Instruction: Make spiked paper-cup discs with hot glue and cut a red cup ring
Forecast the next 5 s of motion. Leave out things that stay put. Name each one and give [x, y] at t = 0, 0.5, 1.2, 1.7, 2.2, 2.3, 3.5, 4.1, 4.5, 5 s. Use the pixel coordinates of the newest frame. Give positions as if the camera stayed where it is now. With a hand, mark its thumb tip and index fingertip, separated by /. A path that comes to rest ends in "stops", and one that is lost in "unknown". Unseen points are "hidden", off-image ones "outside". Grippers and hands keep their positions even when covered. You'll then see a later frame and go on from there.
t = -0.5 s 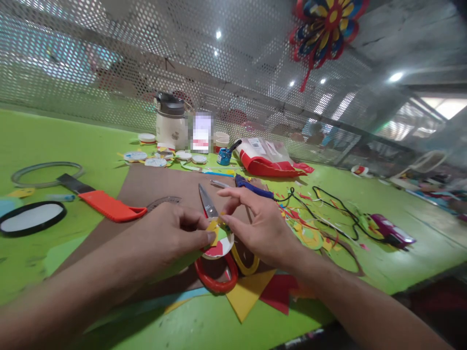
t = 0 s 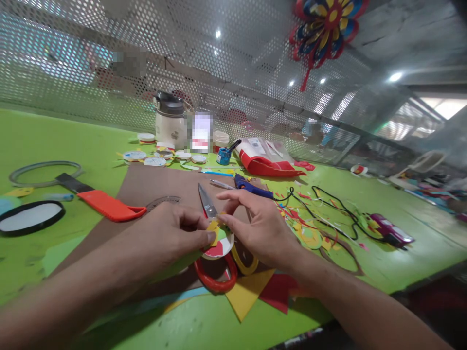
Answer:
white paper-cup disc with colored paper pieces: [218, 240] [217, 239] [216, 237] [221, 230] [223, 226] [223, 226] [219, 222] [223, 222] [226, 233] [226, 237]
left hand: [223, 242]/[210, 252] [220, 239]/[210, 250] [225, 239]/[215, 250] [240, 225]/[227, 244] [229, 234]/[225, 241] [228, 233]/[228, 241] [233, 233]/[224, 233] [228, 224]/[223, 237] [230, 233]/[225, 248] [226, 235]/[224, 249]
right hand: [221, 216]/[215, 200] [222, 217]/[213, 198] [227, 218]/[213, 195] [235, 207]/[235, 213] [225, 219]/[223, 219] [226, 219]/[222, 220] [222, 218]/[219, 217] [238, 200]/[235, 198] [229, 209]/[227, 212] [227, 211]/[232, 219]

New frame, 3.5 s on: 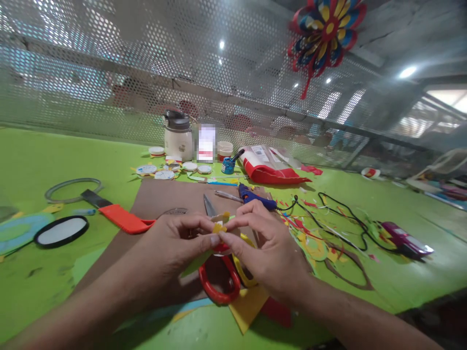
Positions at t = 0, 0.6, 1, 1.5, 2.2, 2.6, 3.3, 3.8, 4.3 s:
white paper-cup disc with colored paper pieces: [222, 237] [225, 238] [229, 247] [229, 251] [223, 245] [218, 239] [220, 239] [221, 238] [216, 223]
left hand: [234, 249]/[227, 248] [230, 240]/[226, 251] [232, 247]/[228, 261] [229, 249]/[228, 262] [229, 242]/[221, 253] [230, 235]/[219, 239] [231, 238]/[223, 242] [232, 237]/[226, 237] [226, 229]/[220, 231]
right hand: [225, 233]/[222, 232] [239, 217]/[237, 215] [231, 224]/[230, 227] [229, 225]/[234, 234] [249, 202]/[249, 212] [226, 230]/[221, 236] [224, 228]/[226, 237] [223, 228]/[225, 237] [224, 224]/[230, 221]

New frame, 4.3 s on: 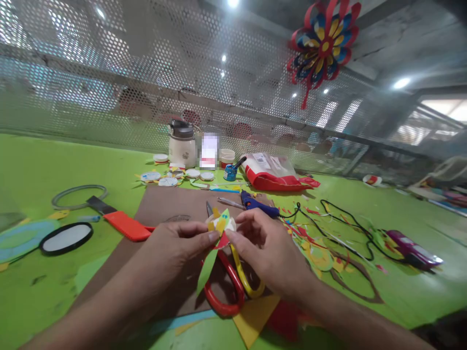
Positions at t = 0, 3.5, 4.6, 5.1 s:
white paper-cup disc with colored paper pieces: [221, 230] [204, 224] hidden [202, 232]
blue hot glue gun: [254, 203] [271, 186] [240, 228] [241, 229]
left hand: [232, 236]/[226, 238] [207, 226]/[202, 240] unknown
right hand: [229, 231]/[234, 228] [265, 192]/[263, 195] [243, 238]/[233, 231] [244, 239]/[237, 233]

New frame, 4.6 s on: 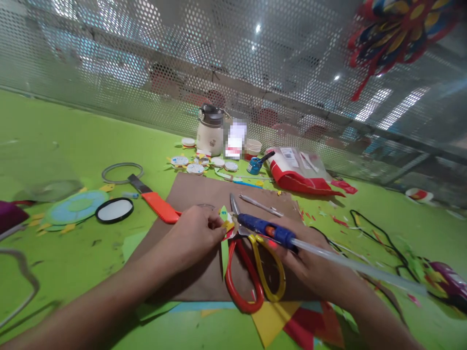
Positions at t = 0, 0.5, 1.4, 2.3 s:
right hand: [270, 241]/[259, 231] [270, 241]/[262, 232] [270, 240]/[261, 238] [271, 241]/[262, 240]

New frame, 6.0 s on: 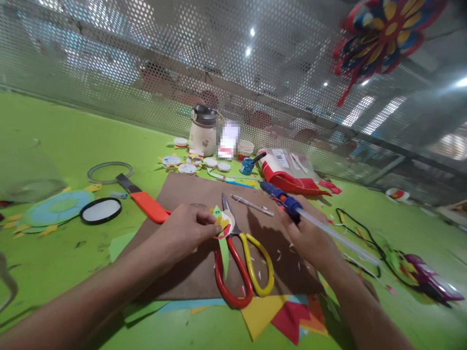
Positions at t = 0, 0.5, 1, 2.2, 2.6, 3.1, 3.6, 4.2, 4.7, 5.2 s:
white paper-cup disc with colored paper pieces: [224, 224] hidden hidden [234, 232] [231, 233] stops
blue hot glue gun: [283, 200] [264, 196] [261, 201] stops
right hand: [281, 209]/[277, 203] [264, 204]/[265, 196] [256, 203]/[253, 206] [245, 222]/[246, 229] [242, 223]/[243, 233] [241, 223]/[242, 230] [240, 224]/[243, 225] [241, 225]/[242, 228] stops

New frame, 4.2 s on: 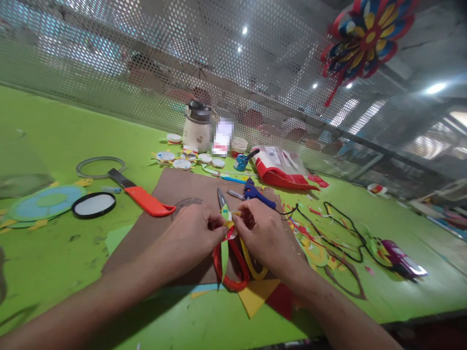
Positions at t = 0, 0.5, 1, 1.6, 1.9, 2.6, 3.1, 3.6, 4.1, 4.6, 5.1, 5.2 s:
white paper-cup disc with colored paper pieces: [229, 226] [229, 226] [228, 226] [229, 227] [229, 228] [229, 222] [240, 219] [244, 222] [242, 223] [242, 223] [246, 226] [246, 227]
left hand: [226, 229]/[222, 244] [225, 230]/[221, 244] [224, 230]/[220, 245] [226, 231]/[222, 247] [226, 233]/[223, 247] [226, 227]/[223, 240] [233, 224]/[238, 240] [237, 228]/[246, 241] [236, 228]/[240, 240] [239, 230]/[240, 241] [253, 234]/[248, 239] [252, 235]/[246, 239]
right hand: [237, 215]/[238, 218] [237, 216]/[237, 219] [237, 218]/[237, 217] [236, 217]/[238, 224] [236, 217]/[238, 224] [234, 216]/[236, 216] [244, 205]/[242, 211] [249, 208]/[249, 219] [256, 203]/[246, 212] [256, 194]/[240, 209] [289, 193]/[283, 189] [296, 190]/[286, 185]

